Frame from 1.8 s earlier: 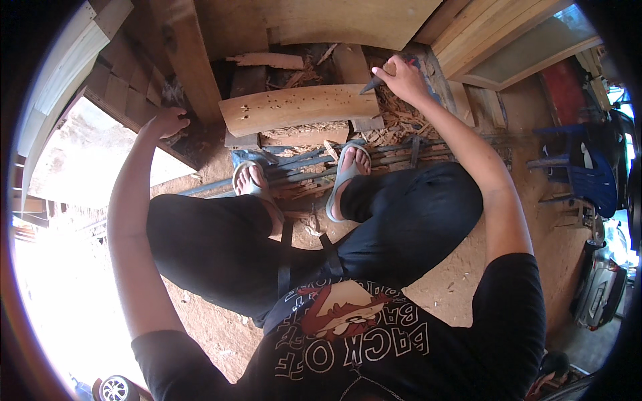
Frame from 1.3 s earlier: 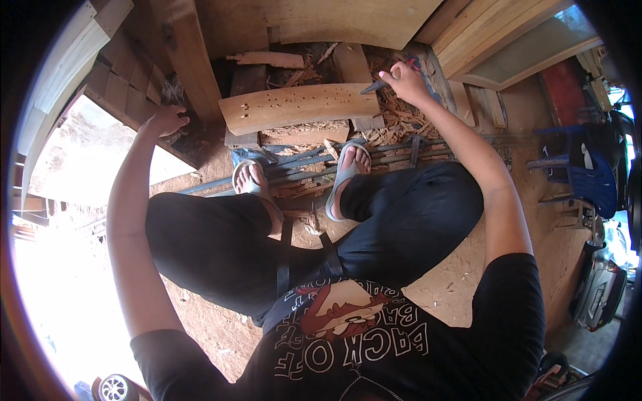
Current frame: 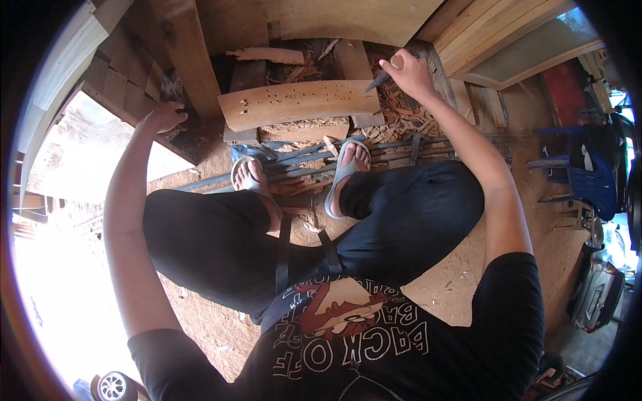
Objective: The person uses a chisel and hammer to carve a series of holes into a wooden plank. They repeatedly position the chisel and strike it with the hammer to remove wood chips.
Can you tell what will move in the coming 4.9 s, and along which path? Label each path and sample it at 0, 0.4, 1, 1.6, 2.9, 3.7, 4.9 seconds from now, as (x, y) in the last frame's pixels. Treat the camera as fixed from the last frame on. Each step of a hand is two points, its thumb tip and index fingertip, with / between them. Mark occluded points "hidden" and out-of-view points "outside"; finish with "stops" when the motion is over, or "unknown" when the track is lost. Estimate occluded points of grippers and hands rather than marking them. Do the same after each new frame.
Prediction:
wooden-handled chisel: (386, 73) (387, 75) (366, 65) (362, 88) (371, 76) (368, 72) (371, 68)
right hand: (381, 62)/(396, 58) (382, 68)/(394, 62) (367, 68)/(374, 53) (364, 95)/(361, 78) (373, 83)/(376, 69) (367, 73)/(367, 56) (370, 66)/(376, 53)

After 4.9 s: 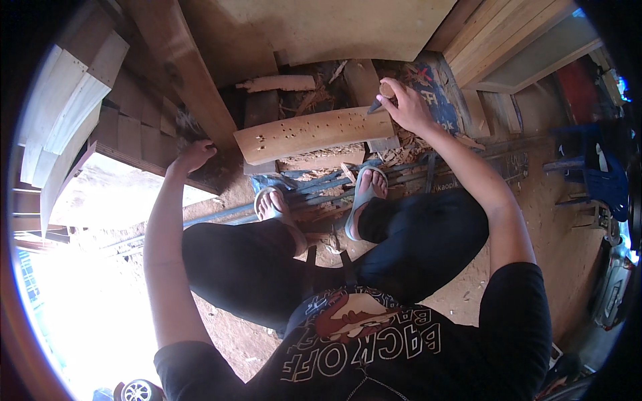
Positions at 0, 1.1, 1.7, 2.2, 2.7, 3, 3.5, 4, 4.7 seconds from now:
wooden-handled chisel: (381, 97) (381, 99) (384, 101) (377, 101) (374, 103) (375, 103) (376, 104) (381, 101) (395, 125)
left hand: (215, 151)/(211, 144) (210, 146)/(206, 141) (206, 151)/(203, 146) (206, 153)/(203, 148) (205, 153)/(202, 147) (206, 153)/(204, 148) (206, 152)/(202, 145) (204, 153)/(201, 146) (230, 145)/(223, 124)
right hand: (380, 96)/(385, 80) (378, 97)/(382, 82) (370, 106)/(378, 100) (367, 108)/(373, 99) (365, 108)/(368, 98) (366, 109)/(370, 99) (369, 108)/(372, 101) (372, 106)/(375, 98) (392, 136)/(391, 127)

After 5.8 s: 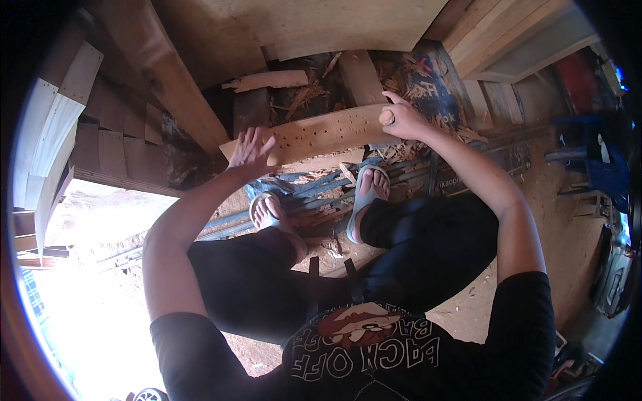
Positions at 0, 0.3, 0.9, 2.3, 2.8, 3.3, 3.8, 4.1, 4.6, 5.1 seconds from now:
wooden-handled chisel: (386, 118) (384, 125) (386, 122) (397, 91) (401, 83) stops
thick wooden plank with holes: (311, 136) (313, 138) (316, 140) (320, 118) (323, 120) (322, 122) (322, 122) (323, 121) (323, 117) (324, 125)
left hand: (275, 169)/(275, 135) (280, 169)/(283, 137) (288, 152)/(276, 123) (289, 140)/(276, 108) (286, 152)/(276, 112) (285, 150)/(277, 114) (281, 151)/(273, 117) (284, 150)/(272, 117) (283, 148)/(271, 113) (284, 157)/(277, 119)
right hand: (386, 125)/(386, 116) (386, 136)/(384, 132) (386, 134)/(385, 124) (391, 98)/(395, 88) (392, 89)/(397, 79) stops

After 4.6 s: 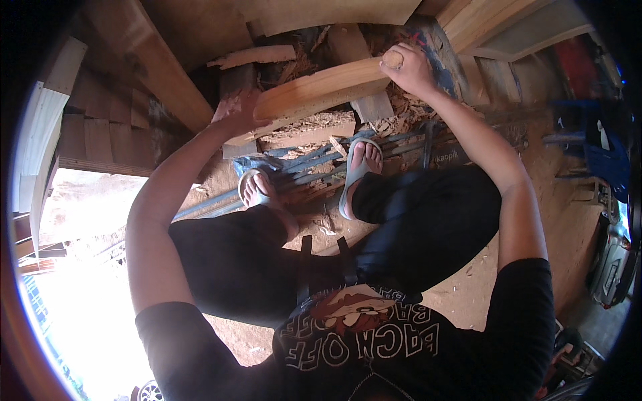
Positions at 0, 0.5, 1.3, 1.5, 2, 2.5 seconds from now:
wooden-handled chisel: (392, 60) (393, 59) (395, 48) (366, 51) (258, 71) (246, 78)
thick wooden plank with holes: (311, 92) (311, 100) (297, 100) stops
left hand: (271, 126)/(257, 91) (272, 135)/(264, 97) (259, 79)/(246, 65) (250, 83)/(239, 75) (247, 85)/(243, 59) (259, 91)/(248, 69)
right hand: (382, 64)/(389, 52) (382, 62)/(390, 56) (376, 40)/(389, 29) (352, 43)/(366, 30) (251, 79)/(250, 51) (245, 91)/(230, 63)

